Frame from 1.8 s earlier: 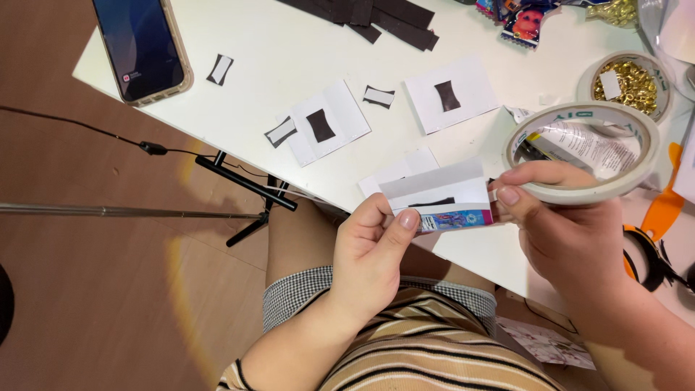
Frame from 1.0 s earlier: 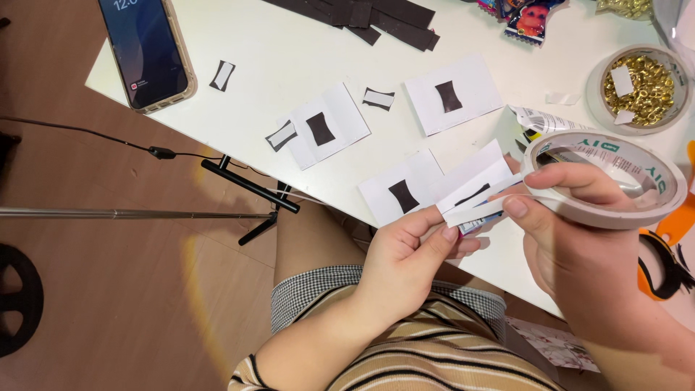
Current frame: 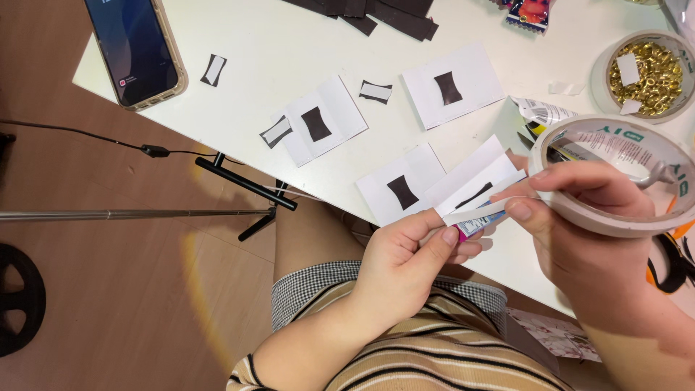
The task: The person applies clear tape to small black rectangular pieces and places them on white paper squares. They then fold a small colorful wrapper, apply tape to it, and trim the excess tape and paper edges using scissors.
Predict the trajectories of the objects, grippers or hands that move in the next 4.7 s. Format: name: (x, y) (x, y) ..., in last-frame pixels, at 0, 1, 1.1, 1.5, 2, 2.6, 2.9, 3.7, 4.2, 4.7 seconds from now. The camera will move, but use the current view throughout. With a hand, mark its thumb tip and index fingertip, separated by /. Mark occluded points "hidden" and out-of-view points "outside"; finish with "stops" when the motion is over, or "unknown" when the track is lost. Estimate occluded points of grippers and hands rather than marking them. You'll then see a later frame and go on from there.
colorful paper wrapper with white back: (476, 190) (479, 199) (478, 197) (478, 196) (477, 196) (474, 191) (469, 191) (470, 198) (466, 200) (482, 259)
roll of white tape: (611, 175) (611, 176) (612, 177) (609, 178) (607, 180) (620, 202) (635, 185) (619, 158) (615, 132) (613, 171)
left hand: (454, 230)/(478, 214) (460, 242)/(481, 221) (459, 239)/(481, 221) (459, 240)/(478, 221) (456, 239)/(478, 219) (448, 218)/(461, 232) (438, 216)/(452, 224) (434, 216)/(446, 231) (435, 220)/(442, 235) (480, 281)/(473, 235)
right hand: (518, 204)/(544, 188) (517, 215)/(547, 196) (521, 217)/(549, 196) (513, 211)/(546, 197) (511, 210)/(542, 195) (515, 210)/(526, 194) (532, 189)/(559, 168) (522, 185)/(539, 166) (521, 188)/(545, 174) (523, 260)/(542, 233)

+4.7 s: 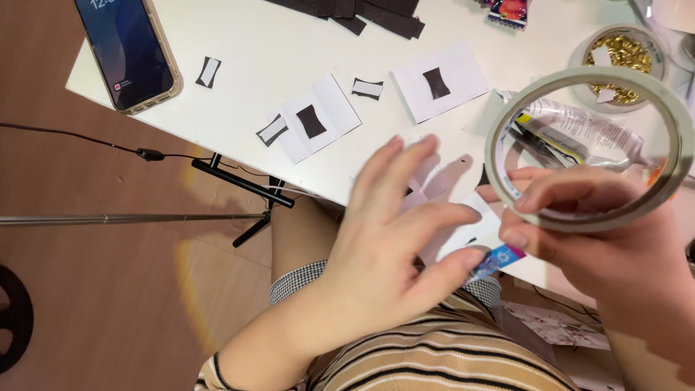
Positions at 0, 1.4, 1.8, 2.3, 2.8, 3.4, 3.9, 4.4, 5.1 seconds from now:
colorful paper wrapper with white back: (475, 237) (451, 292) (434, 285) (432, 286) (440, 285) (440, 287) (439, 286) (441, 286) (430, 280)
roll of white tape: (589, 149) (512, 228) stops
orange and black scissors: (543, 149) (578, 194) (599, 236) (553, 342) (525, 328) (525, 324) (521, 324) (521, 325) (538, 328)
left hand: (474, 253)/(465, 213) (452, 278)/(443, 288) (432, 272)/(425, 282) (430, 275)/(423, 284) (438, 274)/(435, 282) (440, 273)/(439, 281) (440, 272)/(438, 281) (441, 271)/(439, 280) (428, 271)/(429, 276)
right hand: (513, 238)/(529, 212) (600, 247)/(605, 212) (625, 288)/(647, 219) (560, 381)/(531, 319) (528, 362)/(503, 329) (528, 360)/(498, 311) (530, 363)/(500, 314) (526, 361)/(498, 322) (557, 390)/(523, 304)

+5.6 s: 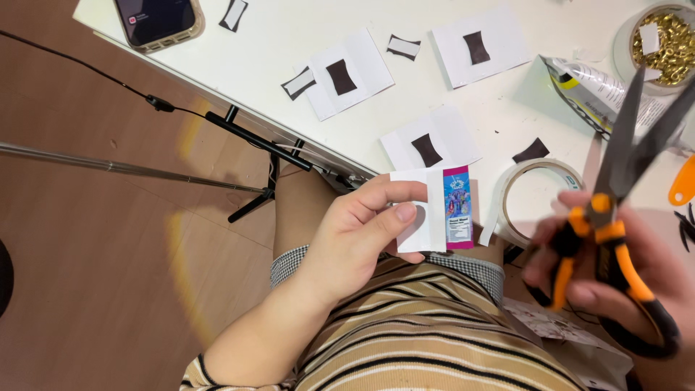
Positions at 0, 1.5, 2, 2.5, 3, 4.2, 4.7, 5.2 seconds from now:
colorful paper wrapper with white back: (434, 209) (489, 135) (440, 127) (418, 122) (434, 135) (476, 196) (483, 209) (498, 212)
orange and black scissors: (604, 217) (504, 229) (585, 156) (488, 202) (501, 209) (579, 115) (535, 147) (576, 133)
left hand: (413, 210)/(432, 196) (432, 139)/(432, 149) (409, 150)/(408, 138) (383, 162)/(381, 141) (400, 174)/(397, 150) (452, 245)/(463, 219) (497, 218)/(462, 194) (493, 192)/(475, 195)
right hand: (575, 294)/(564, 202) (502, 204)/(550, 198) (501, 202)/(531, 155) (477, 286)/(452, 191) (473, 272)/(470, 223) (515, 193)/(539, 136) (502, 212)/(509, 124) (521, 209)/(542, 117)

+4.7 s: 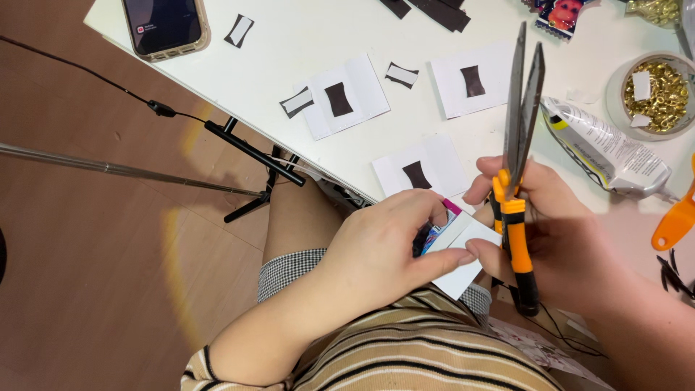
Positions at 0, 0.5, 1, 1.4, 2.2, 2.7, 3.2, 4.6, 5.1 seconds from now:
colorful paper wrapper with white back: (458, 245) (471, 251) (458, 213) (478, 186) (467, 202) (465, 203) (462, 198) (392, 144) (403, 154)
orange and black scissors: (513, 190) (550, 183) (589, 161) (582, 156) (559, 140) (563, 137) (554, 144) (462, 246) (461, 244)
left hand: (468, 258)/(439, 229) (467, 231)/(451, 232) (447, 207)/(432, 198) (455, 205)/(422, 203) (445, 189)/(447, 196) (469, 216)/(458, 194) (455, 213)/(435, 209) (371, 168)/(355, 167) (383, 178)/(371, 177)
right hand: (478, 249)/(489, 165) (494, 249)/(519, 164) (496, 242)/(558, 146) (505, 206)/(565, 140) (492, 220)/(532, 127) (493, 220)/(535, 126) (491, 229)/(522, 132) (461, 343)/(428, 212) (468, 344)/(429, 232)

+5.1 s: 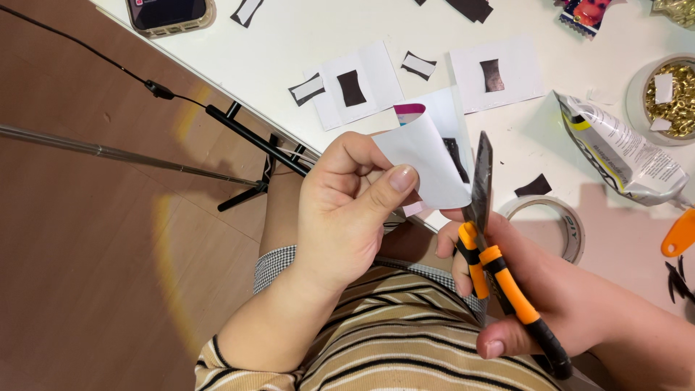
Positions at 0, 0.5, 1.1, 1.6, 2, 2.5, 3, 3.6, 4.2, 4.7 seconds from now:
colorful paper wrapper with white back: (429, 150) (426, 153) (423, 156) (423, 157) (423, 160) (420, 160) (418, 159) (415, 160) (414, 163) (422, 165)
left hand: (407, 175)/(392, 172) (404, 171)/(391, 171) (404, 177)/(388, 174) (404, 180)/(387, 177) (401, 181)/(389, 175) (399, 183)/(388, 176) (396, 182)/(386, 176) (392, 181)/(381, 175) (390, 184)/(380, 177) (404, 185)/(390, 182)
right hand: (489, 352)/(446, 232) (516, 358)/(440, 220) (519, 362)/(437, 225) (505, 365)/(439, 224) (486, 357)/(438, 232) (468, 322)/(442, 245) (466, 313)/(445, 247) (464, 306)/(444, 244) (461, 300)/(443, 243) (482, 328)/(443, 242)

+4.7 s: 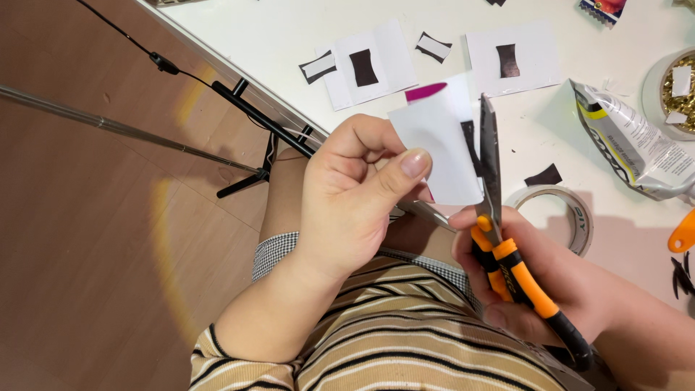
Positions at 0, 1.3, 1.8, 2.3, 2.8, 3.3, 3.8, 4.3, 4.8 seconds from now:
colorful paper wrapper with white back: (442, 139) (465, 157) (460, 171) (516, 188) (507, 168) (508, 168) (476, 171) (486, 188) (484, 185)
orange and black scissors: (495, 236) (501, 228) (557, 173) (664, 129) (640, 142) (638, 146) (661, 121) (676, 147) (682, 145)
left hand: (422, 159)/(407, 156) (439, 181)/(426, 174) (430, 174)/(422, 168) (466, 174)/(476, 176) (492, 194)/(469, 136) (476, 192)/(446, 123) (447, 189)/(423, 123) (449, 196)/(439, 130) (448, 201)/(434, 146)
right hand: (490, 312)/(454, 224) (478, 280)/(467, 214) (507, 256)/(524, 164) (532, 193)/(638, 103) (520, 192)/(618, 122) (522, 185)/(614, 123) (581, 190)/(655, 73) (666, 210)/(686, 120) unknown

